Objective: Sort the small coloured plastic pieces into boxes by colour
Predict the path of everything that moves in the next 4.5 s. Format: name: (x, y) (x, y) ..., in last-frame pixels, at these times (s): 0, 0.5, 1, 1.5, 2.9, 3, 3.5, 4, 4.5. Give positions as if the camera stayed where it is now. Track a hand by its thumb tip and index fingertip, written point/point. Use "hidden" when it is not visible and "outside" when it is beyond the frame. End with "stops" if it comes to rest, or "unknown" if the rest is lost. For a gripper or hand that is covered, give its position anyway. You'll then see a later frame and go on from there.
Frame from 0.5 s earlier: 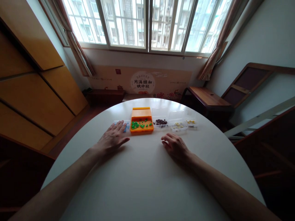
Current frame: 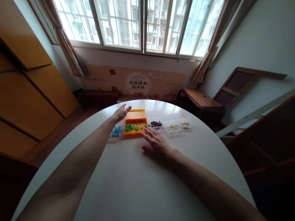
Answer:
right hand: (142, 149)/(141, 134) (142, 147)/(142, 132) (149, 129)/(150, 119) (150, 127)/(153, 115) (174, 138)/(172, 129) (174, 137)/(172, 128) (184, 119)/(183, 112) (187, 130)/(184, 125) (188, 126)/(188, 120)

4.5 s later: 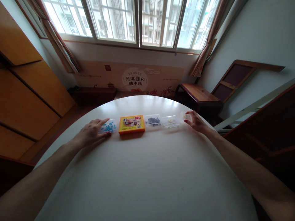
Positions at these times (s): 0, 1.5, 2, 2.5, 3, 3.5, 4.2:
clear box of blue pieces: (107, 126) (127, 122) (131, 125) (134, 127) (148, 124) (181, 120) (179, 120)
orange box of green pieces: (132, 124) (132, 124) (132, 124) (132, 124) (149, 128) (182, 123) (179, 124)
clear box of dark purple pieces: (153, 121) (151, 121) (141, 113) (137, 120) (150, 119) (185, 115) (186, 117)
medium clear plastic box: (170, 122) (151, 118) (142, 109) (137, 116) (150, 114) (186, 110) (187, 113)
small clear plastic box: (188, 118) (151, 114) (141, 106) (139, 113) (151, 111) (187, 107) (188, 109)
left hand: (112, 130)/(109, 118) (128, 137)/(126, 115) unknown
right hand: (185, 120)/(186, 114) (155, 126)/(144, 111) (147, 119)/(134, 100) (139, 128)/(129, 104) (168, 112)/(161, 113) (206, 110)/(193, 111) (221, 160)/(186, 123)

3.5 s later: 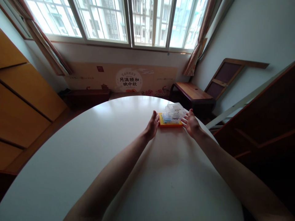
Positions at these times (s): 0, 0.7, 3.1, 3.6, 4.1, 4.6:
left hand: (154, 111)/(158, 112) (112, 183)/(114, 123) unknown
right hand: (192, 109)/(182, 110) (191, 158)/(167, 123) unknown

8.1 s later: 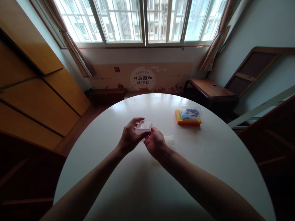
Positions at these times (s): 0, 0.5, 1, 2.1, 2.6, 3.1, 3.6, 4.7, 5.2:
medium clear plastic box: (169, 144) (169, 144) (169, 144) (169, 144) (169, 144) (172, 145) (177, 144) (152, 130) (162, 129)
small clear plastic box: (143, 126) (154, 137) (135, 125) (116, 119) (118, 119) (123, 118) stops
bunch of bright yellow pieces: hidden hidden (147, 135) hidden (130, 128) stops
bunch of pale yellow pieces: (171, 144) (171, 144) (171, 144) hidden hidden (173, 145) (178, 147) (155, 129) (156, 129)
left hand: (151, 132)/(145, 120) (156, 143)/(158, 129) (138, 129)/(137, 118) (118, 116)/(118, 112) (116, 116)/(115, 113) (169, 155)/(171, 139) (175, 149)/(176, 143) (144, 119)/(153, 119) (167, 134)/(161, 120)

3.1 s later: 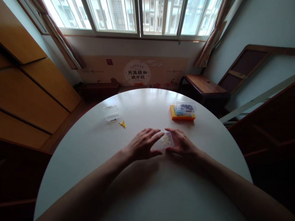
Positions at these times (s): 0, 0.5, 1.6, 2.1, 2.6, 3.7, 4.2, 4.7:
medium clear plastic box: (165, 141) (169, 140) (144, 126) (154, 125) (133, 120) (104, 128) (104, 129) (102, 123)
bunch of pale yellow pieces: (165, 141) (170, 144) (147, 126) (148, 126) (149, 126) hidden hidden (125, 125)
left hand: (162, 152)/(164, 135) (167, 145)/(168, 139) (135, 115)/(145, 115) (160, 131)/(154, 116) (134, 117)/(132, 109) (96, 125)/(95, 124) (99, 123)/(96, 121) (98, 119)/(98, 115)
right hand: (166, 149)/(164, 130) (167, 150)/(168, 130) (151, 124)/(149, 118) (141, 112)/(135, 115) (153, 118)/(149, 117) (117, 120)/(119, 121) (121, 111)/(118, 114) (126, 118)/(125, 116)

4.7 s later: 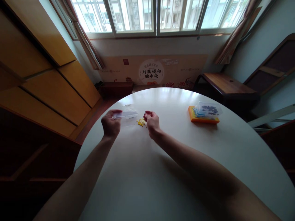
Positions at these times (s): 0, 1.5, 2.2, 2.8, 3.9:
clear box of dark purple pieces: (208, 110) (208, 110) (208, 108) (185, 124) (171, 130)
left hand: (122, 115)/(122, 111) (122, 117)/(119, 115) (125, 117)/(116, 107) (181, 135)/(182, 121) (165, 113)/(173, 119)
right hand: (146, 115)/(145, 113) (145, 116)/(140, 108) (205, 115)/(212, 100) (189, 133)/(188, 112) (182, 140)/(180, 123)

